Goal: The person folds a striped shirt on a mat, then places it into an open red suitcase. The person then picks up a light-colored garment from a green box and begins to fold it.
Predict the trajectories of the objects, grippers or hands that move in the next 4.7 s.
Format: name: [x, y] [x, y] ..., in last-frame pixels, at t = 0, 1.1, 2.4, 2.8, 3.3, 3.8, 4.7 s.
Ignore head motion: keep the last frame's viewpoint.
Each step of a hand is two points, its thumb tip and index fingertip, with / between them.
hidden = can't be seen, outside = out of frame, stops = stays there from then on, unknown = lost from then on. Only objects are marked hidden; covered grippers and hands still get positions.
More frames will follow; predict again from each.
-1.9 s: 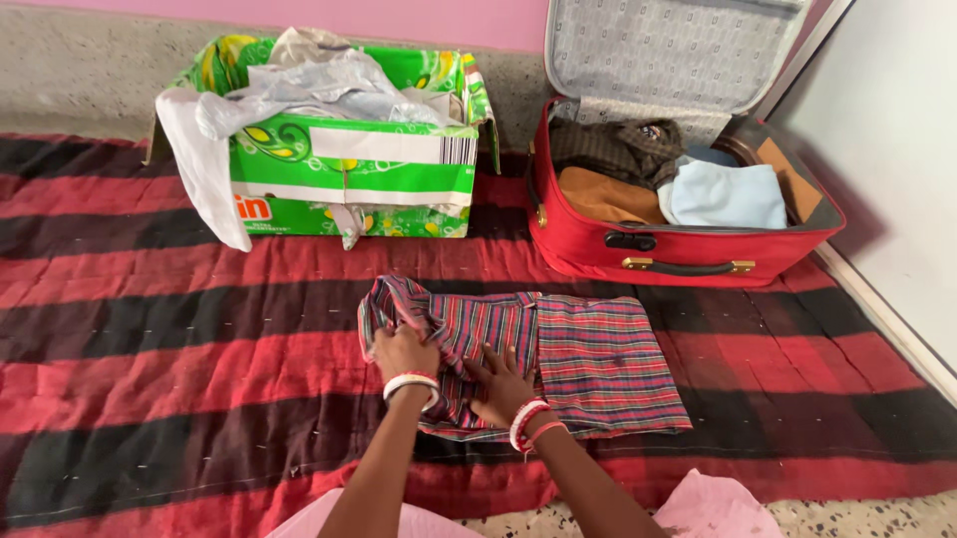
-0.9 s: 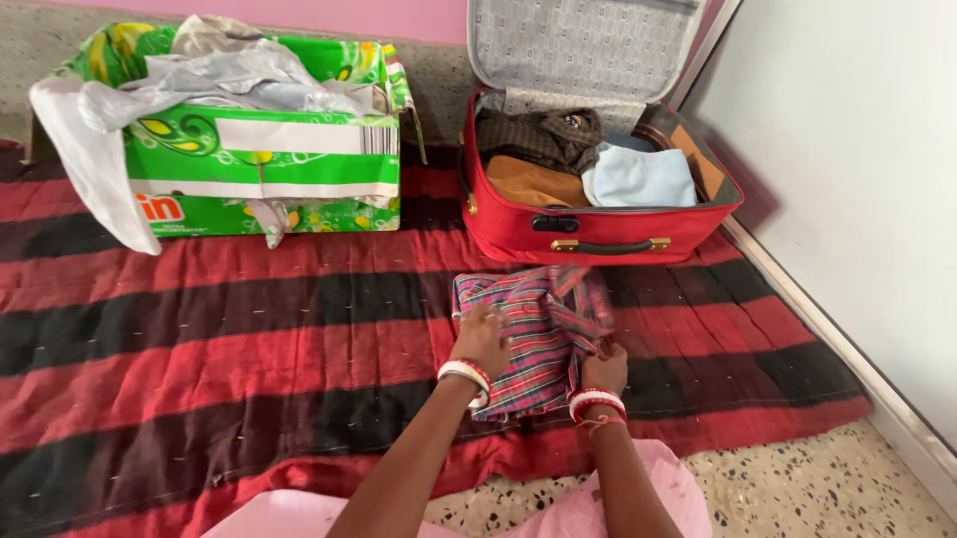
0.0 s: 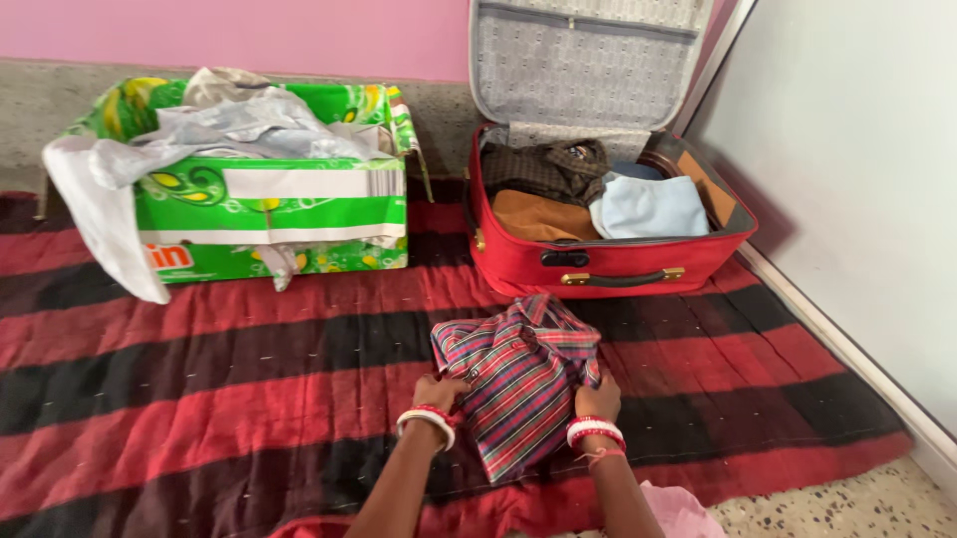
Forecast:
red striped collared shirt: [517, 381] [510, 401] [509, 386] [505, 395] [509, 399] [513, 394] [506, 390]
left hand: [467, 383]/[459, 382] [454, 370]/[438, 366] [444, 392]/[436, 386] [450, 375]/[445, 360] [453, 357]/[441, 352] [480, 342]/[446, 326] [466, 343]/[453, 339]
right hand: [582, 387]/[597, 371] [564, 381]/[578, 383] [564, 377]/[589, 357] [558, 369]/[553, 356] [534, 354]/[534, 322] [564, 338]/[567, 332] [529, 367]/[533, 338]

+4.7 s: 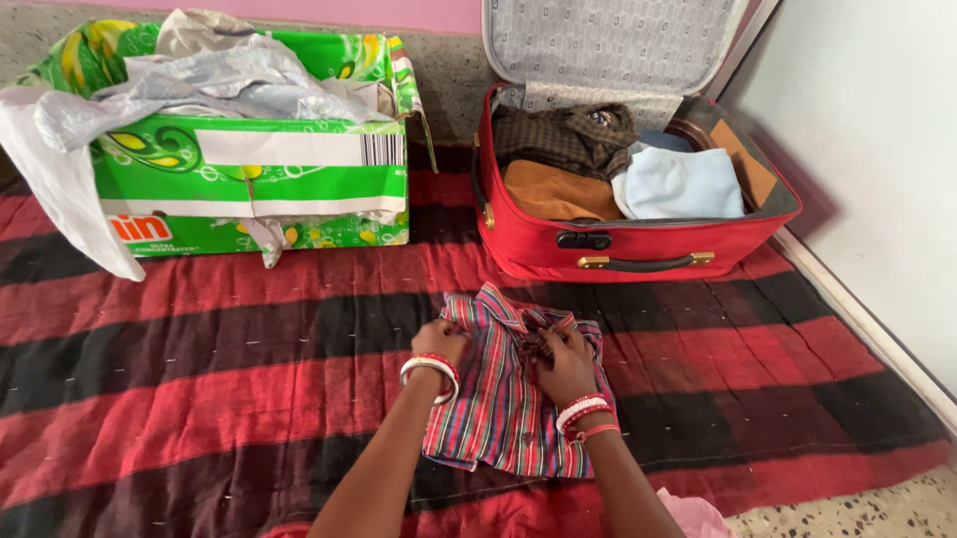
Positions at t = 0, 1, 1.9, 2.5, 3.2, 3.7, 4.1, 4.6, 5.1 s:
left hand: [468, 333]/[455, 327] [452, 301]/[454, 298] [546, 372]/[526, 330] [537, 378]/[516, 342] [533, 384]/[517, 346] [545, 381]/[533, 349] [545, 382]/[535, 349] [470, 373]/[438, 342] [447, 401]/[440, 403]
right hand: [538, 361]/[542, 330] [540, 360]/[540, 334] [590, 352]/[586, 339] [585, 341]/[593, 340] [616, 347]/[615, 339] [599, 323]/[597, 307] [608, 317]/[599, 311] [591, 373]/[603, 376] [574, 423]/[592, 425]

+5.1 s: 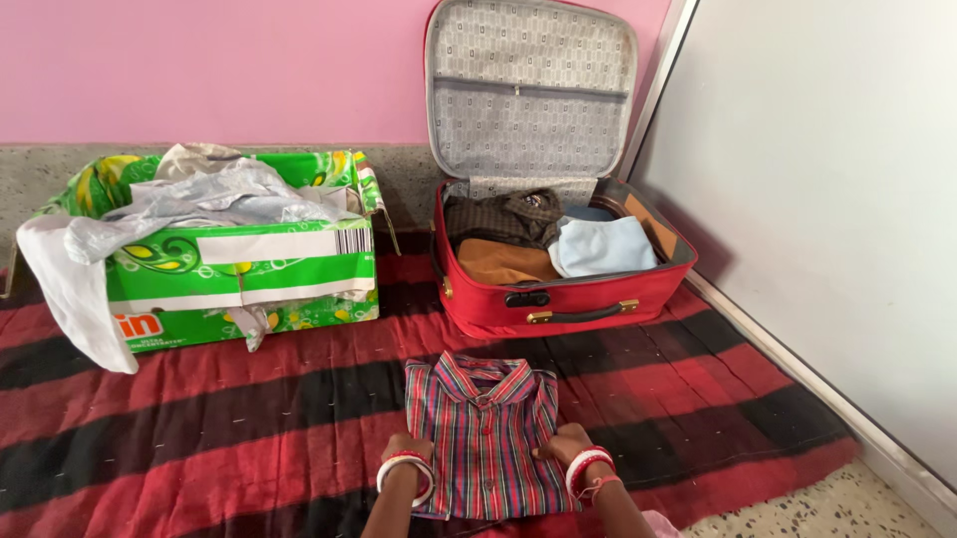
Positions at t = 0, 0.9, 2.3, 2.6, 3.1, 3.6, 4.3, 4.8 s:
red striped collared shirt: [484, 436] [513, 360] [545, 194] [525, 227] stops
left hand: [423, 447]/[418, 451] [453, 362]/[438, 345] [490, 206]/[479, 199] [490, 254]/[469, 233] [477, 263]/[465, 232] [485, 254]/[462, 234] [489, 259]/[461, 240] [486, 262]/[473, 243]
right hand: [537, 452]/[553, 452] [563, 384]/[575, 382] [586, 222]/[610, 224] [569, 253]/[586, 225] [575, 273]/[573, 241] [580, 258]/[583, 252] [580, 263]/[576, 262] [589, 260]/[588, 258]

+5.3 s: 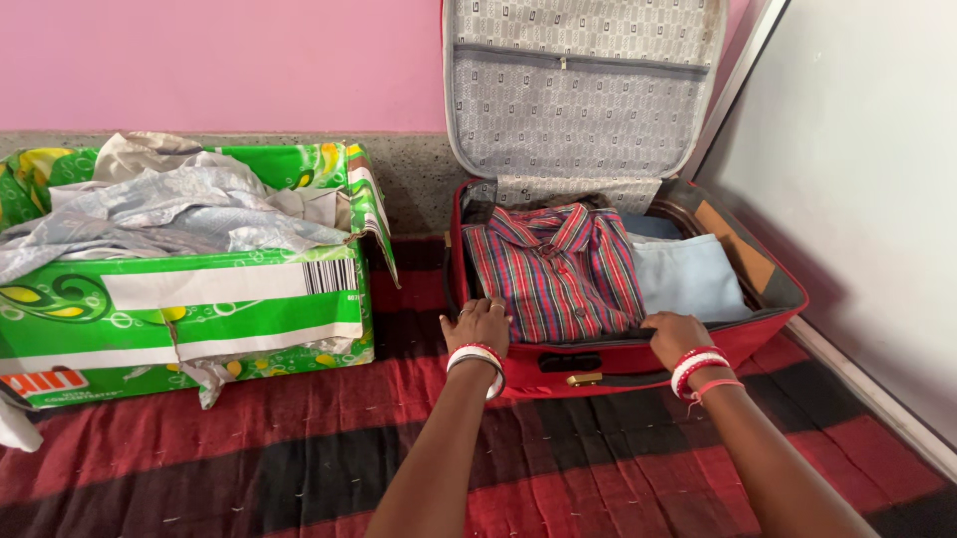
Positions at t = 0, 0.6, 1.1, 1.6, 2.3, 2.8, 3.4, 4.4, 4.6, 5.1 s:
pale blue-gray garment: [173, 211] [173, 211] [173, 211] [173, 211] [173, 211] [165, 229] [224, 222] [270, 266] [273, 261] [284, 261]
left hand: [507, 318]/[498, 309] [505, 319]/[510, 297] [513, 330]/[494, 304] [422, 375]/[427, 348] [193, 302]/[168, 271] [149, 266]/[128, 274] [238, 245]/[192, 279] [214, 266]/[119, 212] [217, 268]/[156, 221] [205, 196]/[194, 177]
right hand: [662, 331]/[644, 327] [587, 325]/[590, 309] [597, 338]/[597, 316] [555, 380]/[567, 351] [290, 299]/[299, 269] [280, 266]/[304, 263] [338, 166]/[325, 161] [320, 247]/[350, 195] [321, 249]/[330, 225] [339, 217]/[344, 199]

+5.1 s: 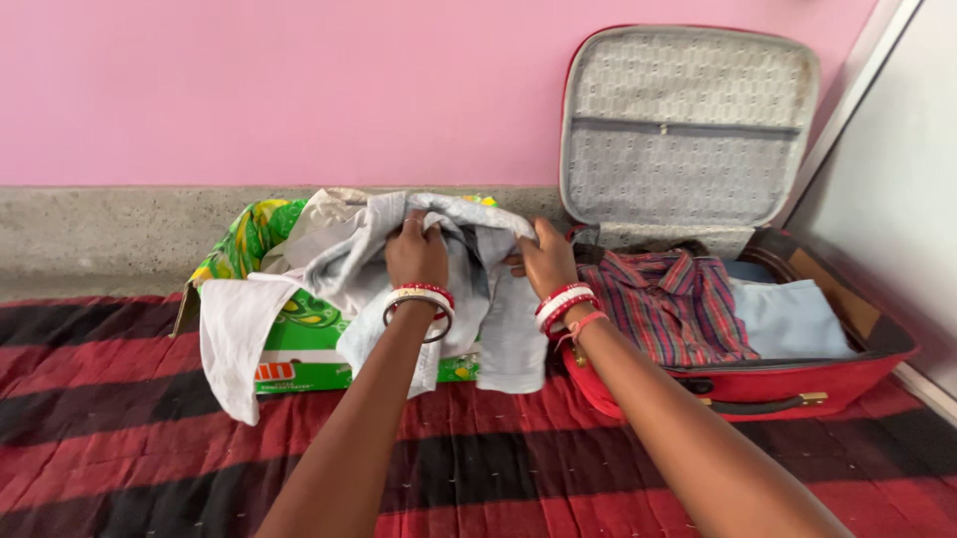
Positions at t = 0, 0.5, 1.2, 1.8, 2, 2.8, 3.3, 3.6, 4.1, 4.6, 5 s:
pale blue-gray garment: [452, 276] [529, 324] [677, 491] [671, 475] [667, 489] [611, 506] outside outside [586, 536] [604, 492] [597, 537]
left hand: [435, 223]/[424, 210] [622, 281]/[605, 277] [692, 522]/[595, 417] [636, 479]/[605, 442] [626, 474]/[601, 443] [530, 453]/[514, 433] [573, 420]/[571, 400] [585, 418]/[583, 397] [570, 397]/[546, 394] [574, 399]/[563, 385] [541, 425]/[521, 417]
right hand: [519, 242]/[518, 229] [571, 312]/[588, 270] [785, 414]/[749, 415] [790, 420]/[748, 419] [791, 429]/[753, 416] [694, 440]/[699, 406] [637, 489]/[661, 422] outside/[662, 472] [632, 457]/[630, 424] [626, 424]/[623, 410] [622, 474]/[620, 449]

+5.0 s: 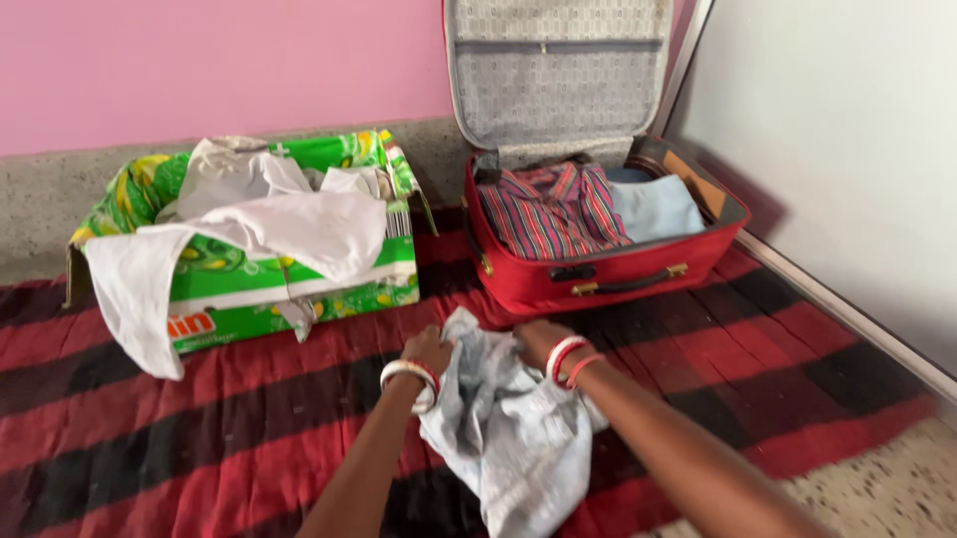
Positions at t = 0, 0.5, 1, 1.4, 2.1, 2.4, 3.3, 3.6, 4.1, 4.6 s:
pale blue-gray garment: [511, 415] [504, 428] [507, 413] [514, 362] [490, 391] [495, 388] [505, 382] [514, 385] [506, 371] [495, 383]
left hand: [454, 334]/[437, 332] [461, 369]/[441, 362] [470, 423]/[451, 386] [491, 363]/[456, 338] [482, 402]/[453, 384] [490, 382]/[458, 360] [473, 406]/[440, 376] [489, 427]/[492, 401] [528, 394]/[470, 333] [461, 357]/[456, 324]
right hand: [520, 356]/[519, 339] [532, 402]/[534, 355] [523, 406]/[543, 353] [548, 317]/[551, 306] [532, 371]/[535, 353] [532, 396]/[543, 398] [560, 350]/[568, 327] [559, 382]/[563, 368] [555, 297]/[540, 297] [539, 379]/[524, 329]

